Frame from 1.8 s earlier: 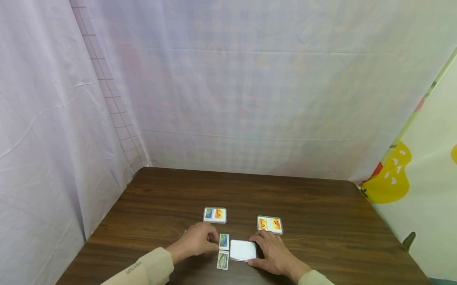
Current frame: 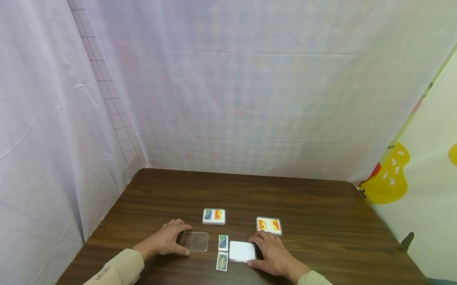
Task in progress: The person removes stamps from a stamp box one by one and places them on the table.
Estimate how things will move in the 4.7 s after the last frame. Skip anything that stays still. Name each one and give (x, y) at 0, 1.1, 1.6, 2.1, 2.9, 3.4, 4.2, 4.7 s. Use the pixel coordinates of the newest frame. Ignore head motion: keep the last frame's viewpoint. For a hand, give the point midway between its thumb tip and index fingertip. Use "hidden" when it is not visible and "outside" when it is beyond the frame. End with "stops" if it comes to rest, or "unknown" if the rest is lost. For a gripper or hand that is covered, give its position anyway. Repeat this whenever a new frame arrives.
clear plastic lid: (194, 241) (198, 236) (212, 232) (230, 235) (242, 241) (243, 247) (243, 250) (243, 251)
left hand: (198, 237) (201, 234) (215, 229) (231, 233) (242, 238) (242, 244) (242, 248) (242, 249)
right hand: (253, 249) (253, 248) (255, 242) (254, 234) (254, 237) (254, 244) (255, 249) (255, 249)

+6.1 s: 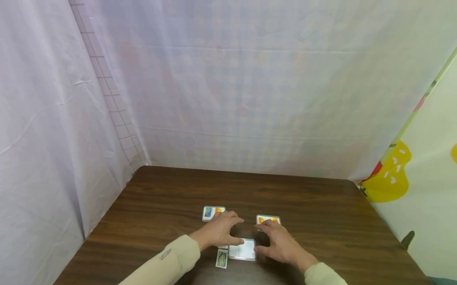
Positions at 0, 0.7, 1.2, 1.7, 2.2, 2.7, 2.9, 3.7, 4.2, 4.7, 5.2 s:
left hand: (250, 229) (257, 221) (260, 216) (264, 216) (267, 219) stops
right hand: (260, 234) (272, 223) (280, 218) (281, 221) stops

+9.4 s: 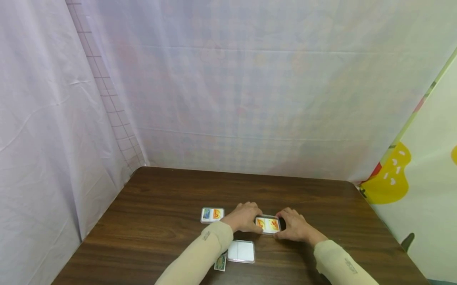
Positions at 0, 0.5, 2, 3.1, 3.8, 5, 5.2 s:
clear plastic lid: (267, 222) (260, 217) (242, 218) (242, 220) (248, 225) stops
left hand: (268, 221) (261, 214) (242, 216) (246, 214) (256, 213) (266, 217) (265, 217)

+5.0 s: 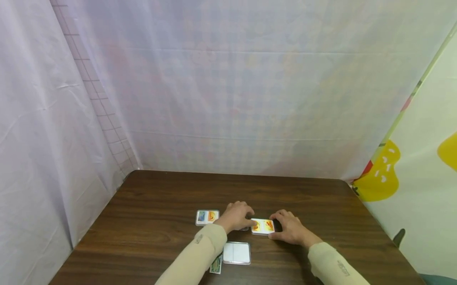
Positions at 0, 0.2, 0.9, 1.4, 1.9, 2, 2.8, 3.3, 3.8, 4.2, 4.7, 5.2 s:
orange and yellow stamp: (256, 226) (256, 226) (256, 226) (256, 226) (257, 225) (257, 225) (257, 224) (257, 221) (256, 213) (257, 214) (255, 211) (255, 210)
left hand: (261, 217) (261, 217) (261, 219) (261, 219) (260, 219) (260, 220) (260, 219) (261, 214) (260, 209) (260, 209) (258, 206) (258, 205)

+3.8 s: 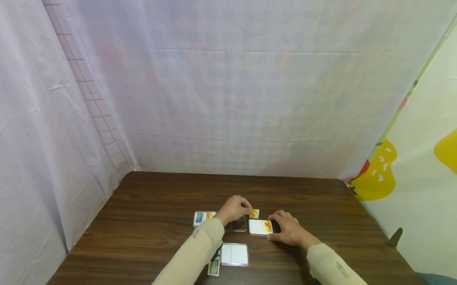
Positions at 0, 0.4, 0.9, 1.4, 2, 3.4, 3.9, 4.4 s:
left hand: (258, 209) (258, 210) (256, 207) (256, 206) (255, 201) (266, 211) (267, 216) (268, 218)

